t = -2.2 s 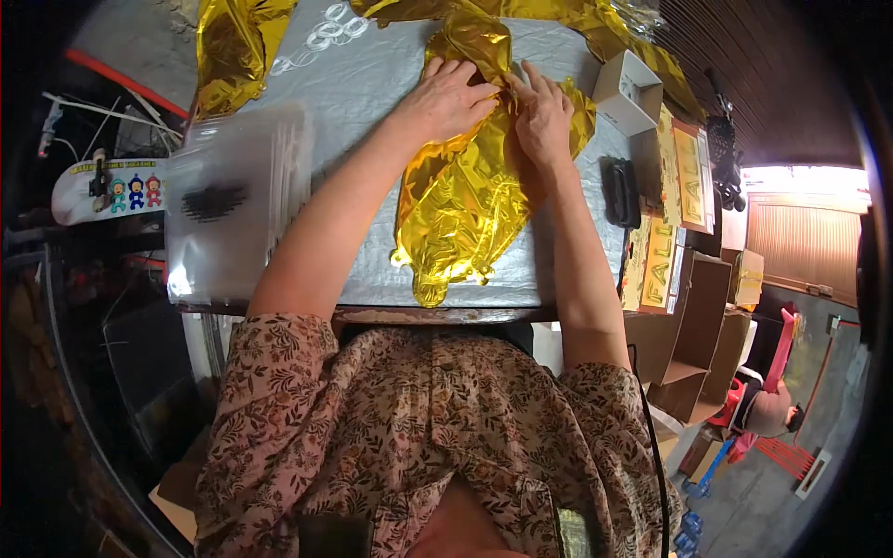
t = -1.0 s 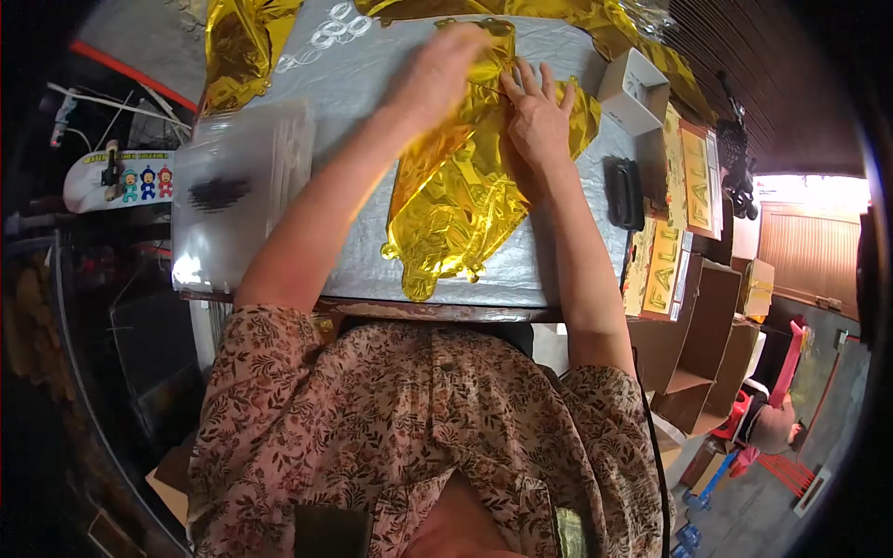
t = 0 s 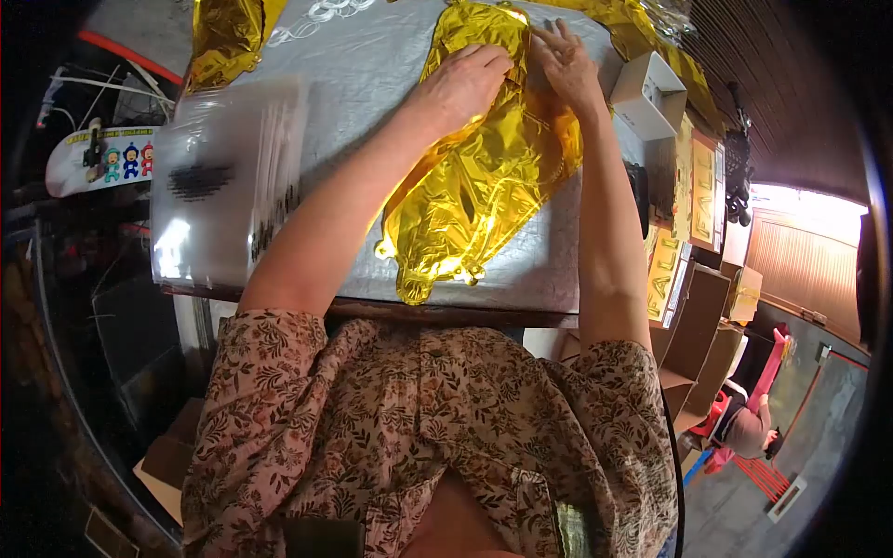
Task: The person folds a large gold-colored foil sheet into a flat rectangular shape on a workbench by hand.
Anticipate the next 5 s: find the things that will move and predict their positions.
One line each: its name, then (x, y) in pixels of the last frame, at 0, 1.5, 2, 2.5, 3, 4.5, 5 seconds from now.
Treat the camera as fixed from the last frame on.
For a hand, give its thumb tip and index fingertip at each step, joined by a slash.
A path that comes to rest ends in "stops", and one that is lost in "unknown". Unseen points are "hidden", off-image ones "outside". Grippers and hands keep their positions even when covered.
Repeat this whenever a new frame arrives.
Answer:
gold foil balloon sheet: (474, 160) (480, 166) (482, 154) (467, 157) (461, 156) (454, 133) (453, 142)
left hand: (496, 79)/(507, 66) (497, 81)/(515, 66) (496, 82)/(523, 72) (493, 84)/(499, 62) (498, 80)/(516, 45) (531, 59)/(517, 43) (534, 69)/(526, 56)
right hand: (536, 53)/(530, 26) (598, 122)/(612, 128) (610, 110)/(621, 113) (542, 138)/(561, 105) (487, 123)/(520, 91) (470, 124)/(517, 90) unknown

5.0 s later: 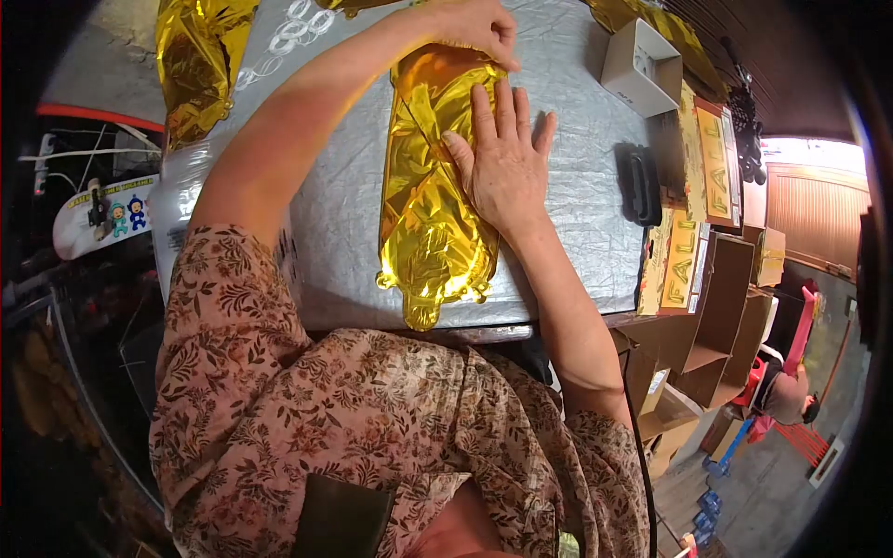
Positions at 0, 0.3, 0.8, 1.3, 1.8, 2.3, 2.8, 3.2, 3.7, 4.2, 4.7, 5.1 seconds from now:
gold foil balloon sheet: (441, 153) (439, 159) (439, 168) (438, 174) (436, 174) (444, 162) (435, 162) (433, 151) stops
left hand: (511, 61)/(501, 48) (504, 67)/(498, 59) (503, 77)/(501, 61) (502, 79)/(498, 62) (502, 79)/(498, 59) (503, 79)/(497, 59) (505, 74)/(489, 57) (407, 12)/(401, 8) (421, 47)/(408, 35) (435, 20)/(432, 8) (434, 31)/(441, 27) (408, 53)/(392, 50)

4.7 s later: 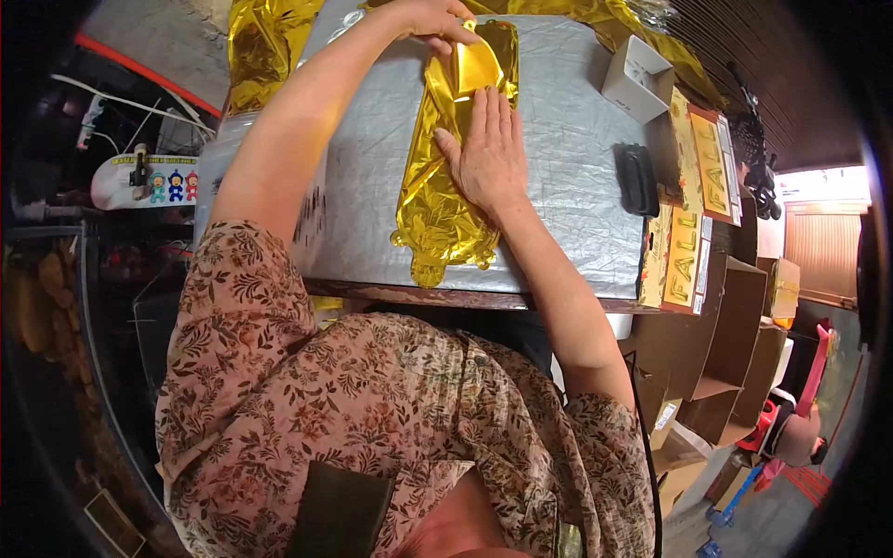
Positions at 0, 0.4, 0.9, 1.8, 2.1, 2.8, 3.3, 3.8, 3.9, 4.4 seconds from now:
left hand: (460, 44)/(466, 42) (439, 61)/(426, 58) (449, 55)/(453, 52) (473, 45)/(473, 37) (465, 43)/(473, 28) (481, 56)/(487, 48) (415, 204)/(422, 193) (419, 200)/(428, 189) (426, 150)/(434, 139) (493, 74)/(500, 68)
right hand: (438, 132)/(487, 89) (437, 132)/(490, 89) (440, 130)/(493, 88) (443, 127)/(493, 86) (440, 129)/(484, 87) (436, 135)/(467, 93) stops

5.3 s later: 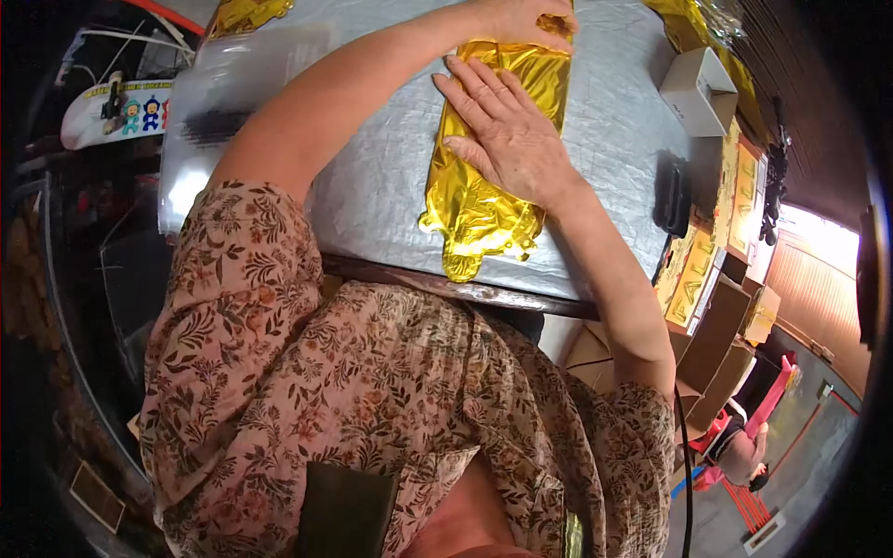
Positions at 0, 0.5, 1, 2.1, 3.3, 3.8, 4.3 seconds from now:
gold foil balloon sheet: (495, 119) (498, 122) (503, 112) (507, 111) (506, 100) (508, 94) (496, 102)
left hand: (568, 49)/(571, 27) (573, 53)/(572, 39) (568, 47)/(571, 29) (551, 60)/(566, 55) (558, 1)/outside outside outside
right hand: (450, 139)/(447, 74) (441, 306)/(408, 237) (470, 142)/(481, 74) (453, 198)/(446, 119) (458, 158)/(460, 89) (457, 159)/(461, 89) unknown

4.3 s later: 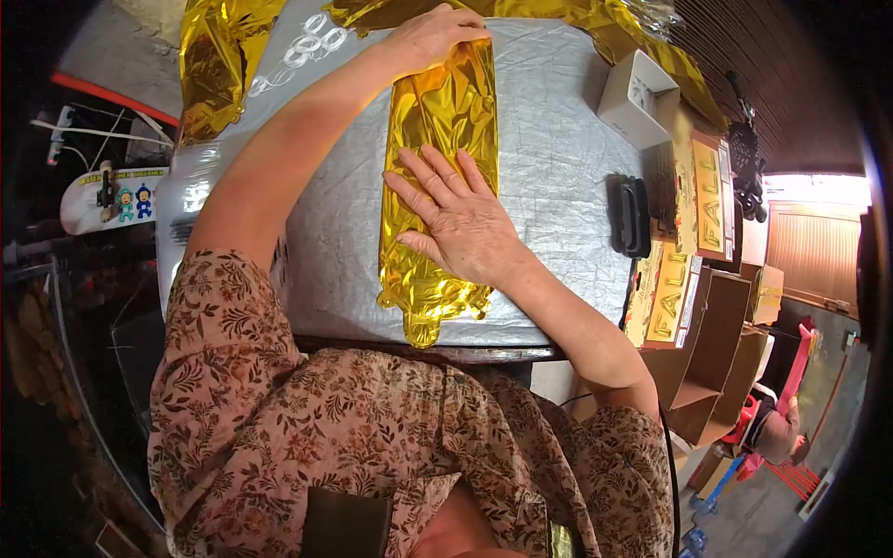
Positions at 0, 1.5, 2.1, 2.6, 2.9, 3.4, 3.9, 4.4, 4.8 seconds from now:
gold foil balloon sheet: (441, 167) (436, 183) (434, 188) (438, 180) (438, 174) (439, 183) (436, 179) (459, 98) (455, 99)
left hand: (451, 41)/(491, 36) (492, 102)/(505, 58) (498, 101)/(506, 55) (493, 94)/(506, 49) (409, 98)/(434, 65) (382, 186)/(437, 177) (417, 189)/(458, 165) (419, 105)/(404, 101) (421, 106)/(407, 116)

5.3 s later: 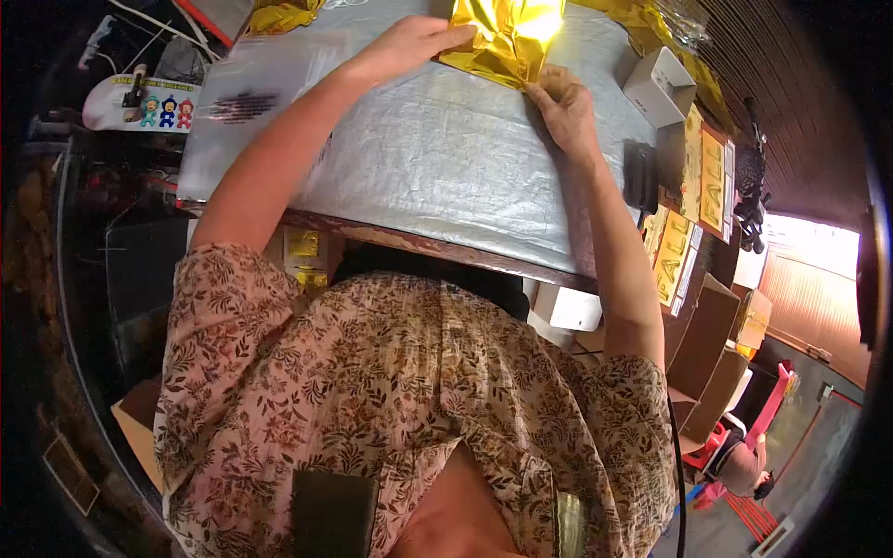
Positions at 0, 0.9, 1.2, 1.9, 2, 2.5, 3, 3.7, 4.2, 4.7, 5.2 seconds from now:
gold foil balloon sheet: (505, 36) (487, 43) (483, 45) (485, 58) stops
left hand: (471, 38)/(462, 48) (440, 74)/(424, 77) (436, 79)/(421, 82) (437, 93)/(420, 96) (437, 94)/(420, 96) (435, 94)/(420, 98) (457, 75)/(456, 33) (469, 71)/(462, 32) (443, 21)/(451, 14) (526, 35)/(541, 35) (526, 45)/(533, 40)
right hand: (527, 86)/(528, 86) (520, 91)/(528, 92) (517, 87)/(527, 90) (521, 106)/(532, 111) (520, 107)/(534, 111) (482, 72)/(519, 42) (482, 70)/(520, 43) (483, 53)/(523, 32) (482, 54)/(527, 34) (476, 58)/(534, 35) (443, 134)/(430, 79)

